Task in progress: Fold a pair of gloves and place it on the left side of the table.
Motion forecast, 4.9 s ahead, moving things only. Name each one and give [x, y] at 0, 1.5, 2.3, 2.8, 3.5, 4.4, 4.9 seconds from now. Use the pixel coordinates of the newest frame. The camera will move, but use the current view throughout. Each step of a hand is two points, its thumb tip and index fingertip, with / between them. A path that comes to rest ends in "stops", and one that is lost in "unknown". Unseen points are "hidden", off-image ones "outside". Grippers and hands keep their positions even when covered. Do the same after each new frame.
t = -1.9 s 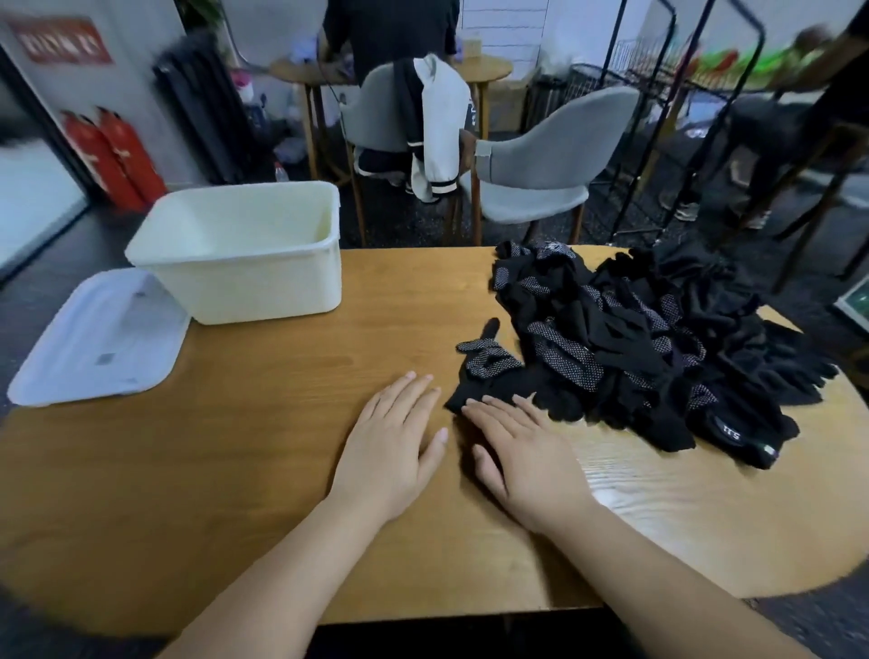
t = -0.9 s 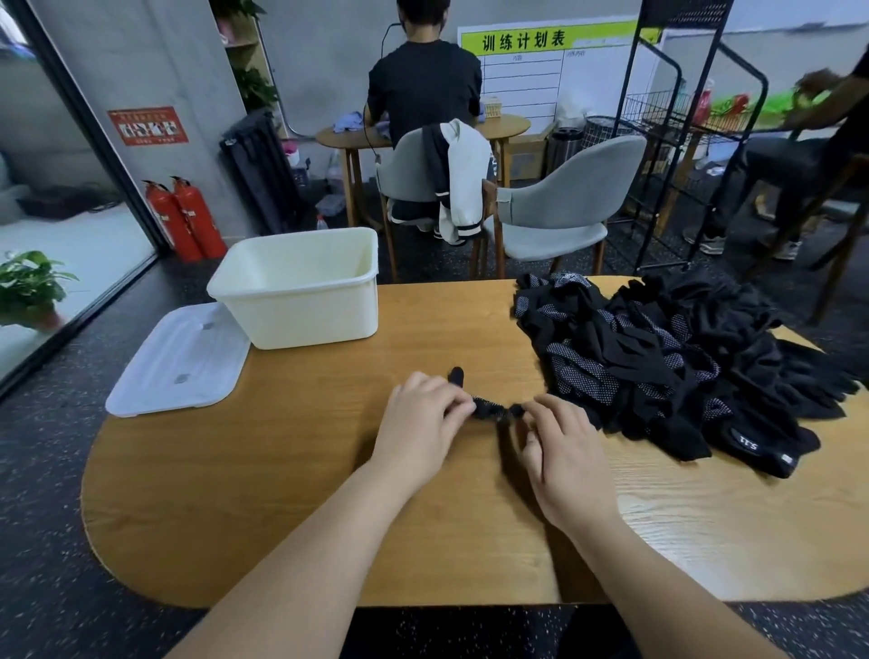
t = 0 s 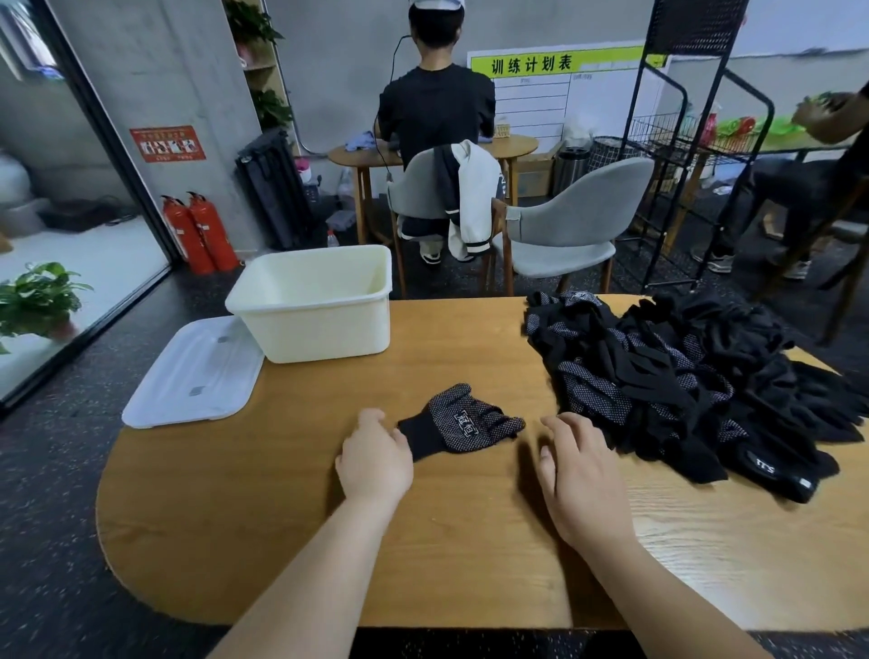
black dotted glove: [455, 423] [483, 420] [483, 420] [483, 420] [483, 420] [483, 420] [417, 437]
black dotted glove: [592, 395] [592, 395] [557, 360] [499, 435] [492, 438] [490, 366] [486, 441]
left hand: [394, 431]/[385, 419] [495, 495]/[496, 453] [494, 489]/[490, 451] [483, 486]/[474, 464] [452, 479]/[455, 475] [432, 485]/[428, 476] [437, 487]/[433, 470]
right hand: [547, 451]/[548, 427] [561, 443]/[576, 413] [583, 357]/[571, 323] [561, 433]/[554, 426] [531, 469]/[528, 453] [530, 311]/[524, 309] [506, 487]/[505, 472]

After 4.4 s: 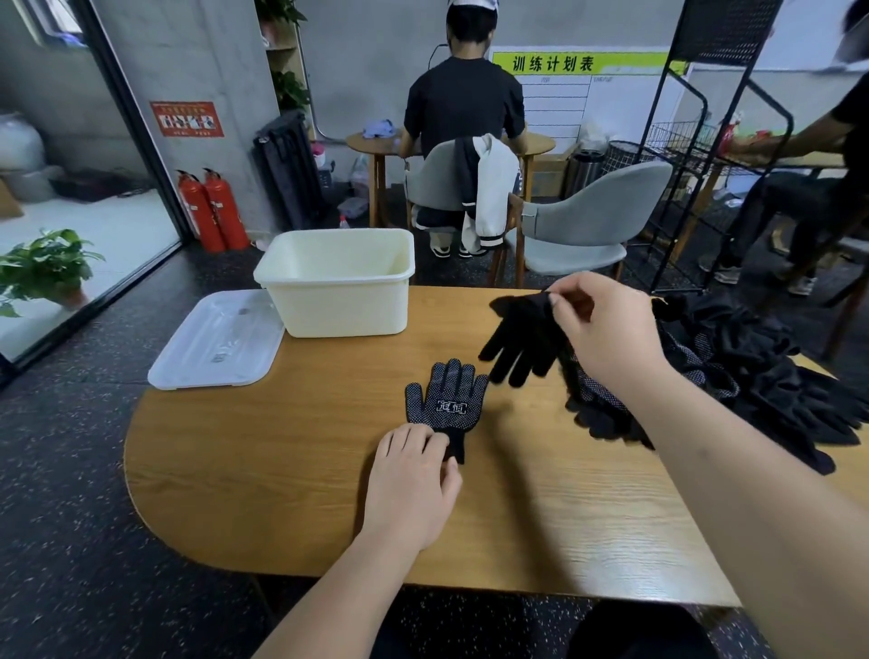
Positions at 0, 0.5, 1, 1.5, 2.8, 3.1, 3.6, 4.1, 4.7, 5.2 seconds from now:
black dotted glove: [449, 406] [443, 405] [448, 382] [461, 369] [461, 369] [461, 369] [461, 369] [449, 371] [450, 338] [526, 309]
black dotted glove: [527, 337] [515, 409] [539, 410] [556, 412] [556, 412] [556, 412] hidden hidden hidden hidden
black dotted glove: hidden hidden hidden [607, 386] [538, 330] [516, 384] [520, 405] [520, 389] [526, 378] [526, 378]
left hand: [448, 457]/[443, 450] [453, 459]/[448, 445] [473, 447]/[464, 415] [488, 438]/[478, 405] [471, 443]/[467, 424] [460, 440]/[457, 421] [465, 441]/[464, 419] [464, 437]/[454, 415] [481, 360]/[457, 330] [524, 320]/[519, 286]
right hand: [556, 296]/[551, 294] [517, 465]/[516, 451] [523, 460]/[523, 457] [598, 424]/[628, 404] [581, 289]/[566, 245] [526, 422]/[494, 398] [526, 453]/[514, 437] [514, 448]/[514, 418] [535, 430]/[539, 406] [561, 431]/[561, 413]

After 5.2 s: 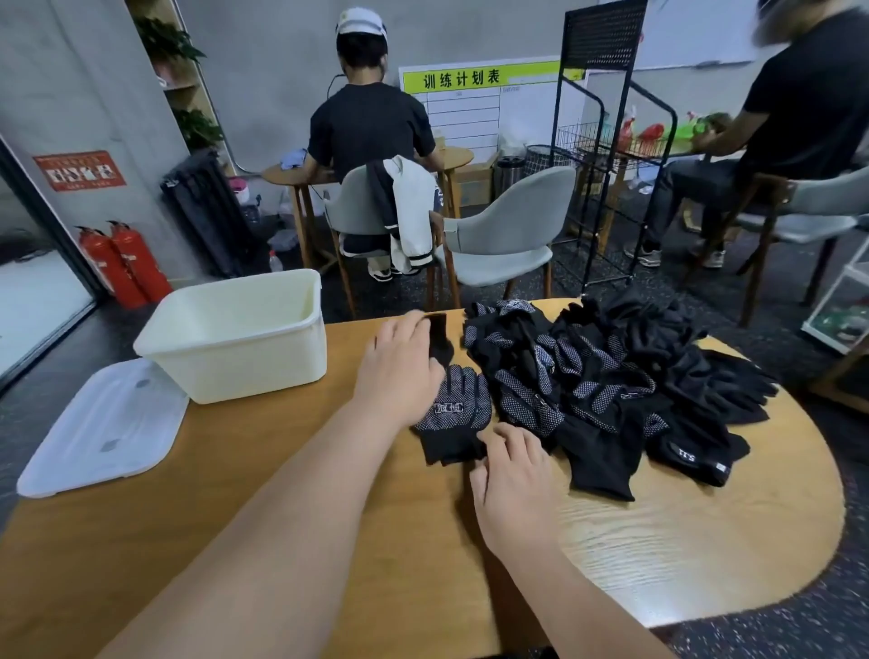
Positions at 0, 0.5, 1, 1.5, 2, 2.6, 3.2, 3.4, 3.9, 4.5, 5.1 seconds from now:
black dotted glove: [436, 340] [445, 391] [445, 391] [445, 391] hidden hidden hidden hidden hidden hidden hidden
black dotted glove: [527, 406] [527, 406] [504, 407] [457, 297] [438, 389] [438, 389] [438, 389] [438, 389] [438, 389] [438, 389] hidden
black dotted glove: hidden hidden hidden hidden hidden [531, 388] [512, 340] [522, 403] [503, 367] [451, 324] [442, 413]
left hand: [431, 354]/[424, 319] [459, 475]/[457, 436] [450, 465]/[440, 425] [438, 462]/[428, 430] [441, 463]/[433, 427] [442, 461]/[434, 432] [438, 462]/[432, 435] [438, 463]/[432, 435] [435, 463]/[428, 435] [426, 463]/[417, 434] [418, 469]/[413, 440]
right hand: [487, 464]/[486, 443] [519, 462]/[537, 435] [508, 467]/[504, 420] [472, 268]/[459, 259] [504, 414]/[504, 389] [551, 383]/[552, 373] [532, 324]/[533, 324] [542, 380]/[536, 354] [524, 329]/[517, 306] [483, 291]/[462, 274] [479, 441]/[474, 419]

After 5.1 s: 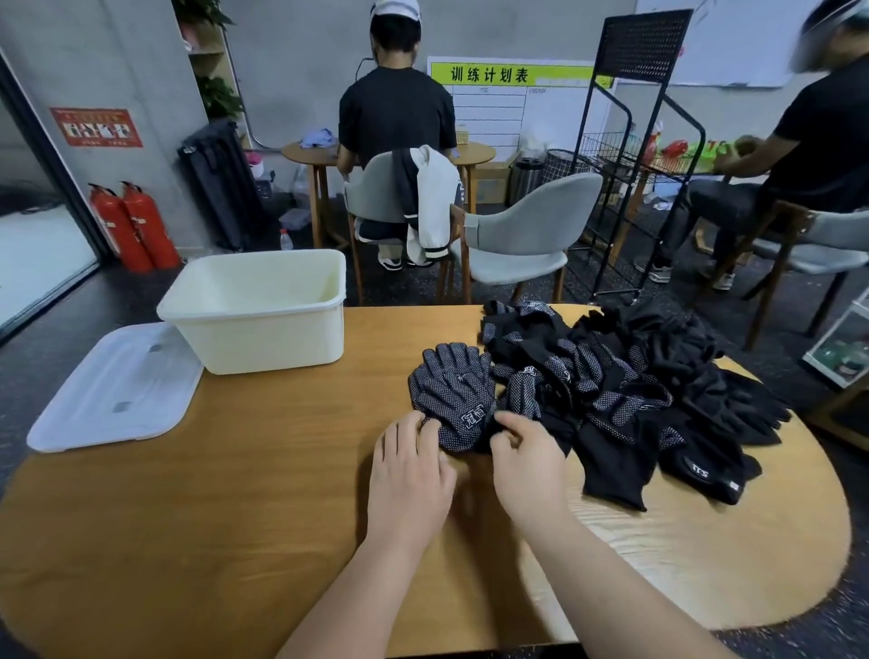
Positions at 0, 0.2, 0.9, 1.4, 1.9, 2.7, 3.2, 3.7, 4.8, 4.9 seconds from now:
black dotted glove: [459, 406] [439, 357] [456, 371] stops
black dotted glove: hidden hidden hidden [557, 409] [515, 373] [506, 431] [504, 457] stops
black dotted glove: hidden hidden hidden hidden hidden [569, 413] [570, 426] [570, 438] [397, 346] [390, 397]
left hand: [433, 459]/[430, 430] [435, 459]/[425, 427] [443, 454]/[432, 429] [444, 454]/[434, 430] [441, 456]/[433, 429] [467, 463]/[474, 426] [545, 418]/[565, 372] [565, 421]/[589, 389] [390, 327]/[384, 321] [390, 400]/[387, 389]
right hand: [500, 437]/[495, 416] [476, 338]/[468, 313] [521, 430]/[530, 402] [568, 411]/[566, 384] [543, 352]/[540, 338] [538, 473]/[536, 451] [598, 461]/[600, 435] [565, 449]/[582, 439] [511, 477]/[521, 453] [503, 483]/[506, 455]

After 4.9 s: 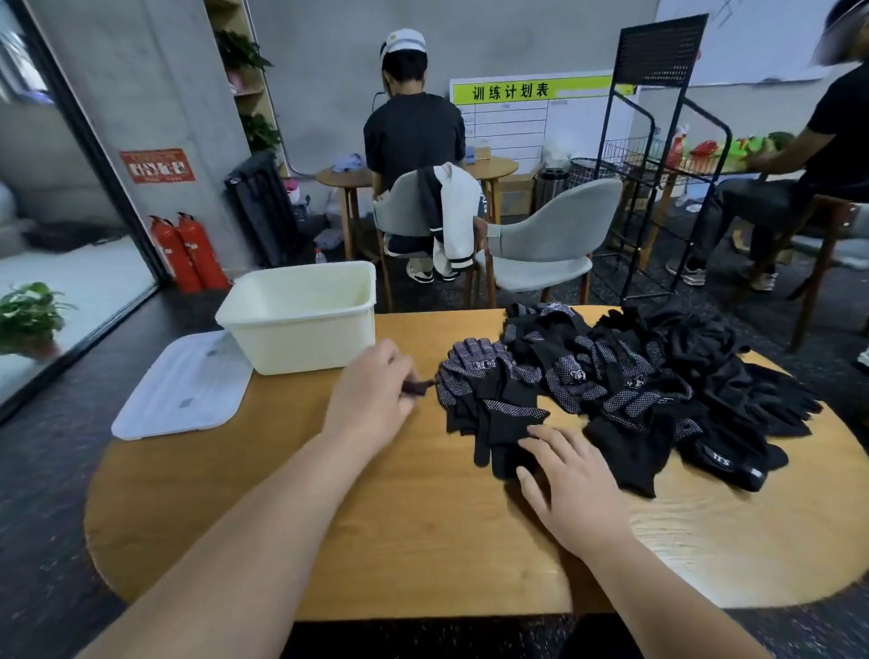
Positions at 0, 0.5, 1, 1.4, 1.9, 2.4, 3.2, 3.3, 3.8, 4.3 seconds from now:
black dotted glove: [508, 427] [508, 427] [514, 448] [582, 371] [593, 373] hidden hidden hidden hidden hidden
black dotted glove: [415, 387] [404, 445] [397, 441] [397, 441] [397, 441] [397, 441] [397, 441] [397, 441] [381, 437] [374, 437]
black dotted glove: hidden hidden hidden hidden [525, 379] [510, 383] [463, 436] [463, 437] [459, 447] [457, 449]
left hand: [416, 390]/[413, 380] [415, 484]/[420, 475] [408, 481]/[415, 471] [410, 485]/[415, 472] [410, 481]/[413, 463] [411, 482]/[413, 466] [406, 484]/[408, 470] [406, 484]/[408, 470] [405, 480]/[399, 464] [402, 482]/[394, 473]
right hand: [522, 467]/[525, 443] [526, 469]/[521, 461] [525, 435]/[525, 430] [617, 335]/[620, 320] [515, 418]/[513, 398] [527, 361]/[520, 359] [489, 500]/[465, 494] [485, 499]/[462, 490] [464, 516]/[455, 507] [464, 514]/[460, 502]

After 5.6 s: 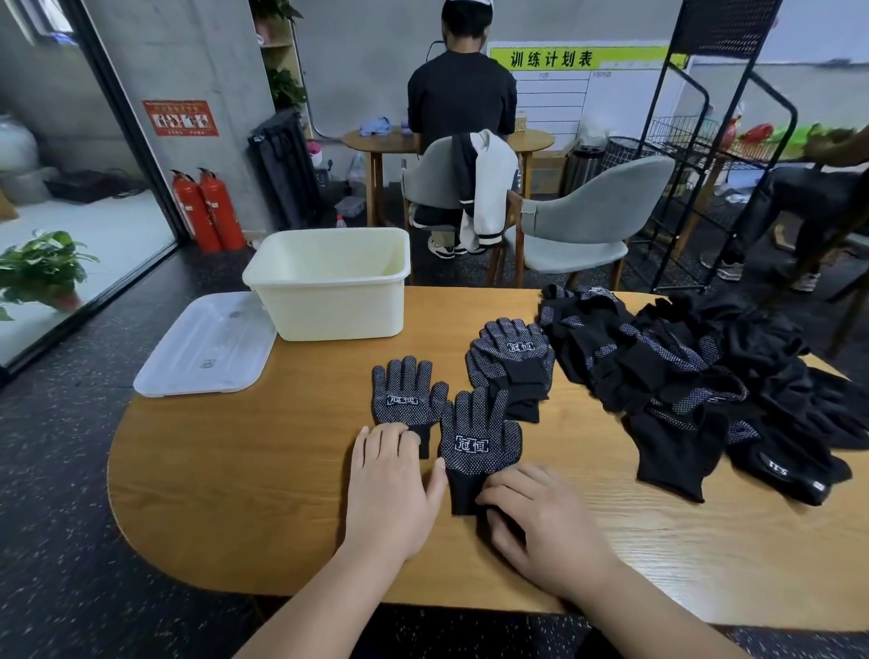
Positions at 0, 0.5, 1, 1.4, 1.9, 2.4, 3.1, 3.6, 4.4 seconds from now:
black dotted glove: [517, 353] [517, 353] [517, 353] [514, 338] [541, 352] [561, 427] [544, 465] [533, 496] [527, 501]
black dotted glove: [406, 401] [418, 374] stops
black dotted glove: [478, 446] [481, 436] [481, 436] [481, 436] [481, 436] [481, 436] [450, 469] [437, 487] [423, 490]
left hand: [437, 459]/[416, 452] [447, 458]/[429, 434] [447, 456]/[428, 426] [451, 454]/[432, 416] [450, 453]/[434, 412] [446, 441]/[428, 404] [456, 510]/[453, 464] [468, 516]/[455, 457] [433, 492]/[440, 474]
right hand: [491, 514]/[481, 505] [517, 389]/[517, 369] [526, 390]/[516, 367] [525, 365]/[520, 364] [558, 384]/[559, 375] [561, 468]/[565, 464] [526, 527]/[543, 523] [524, 521]/[515, 471] [530, 495]/[516, 484]

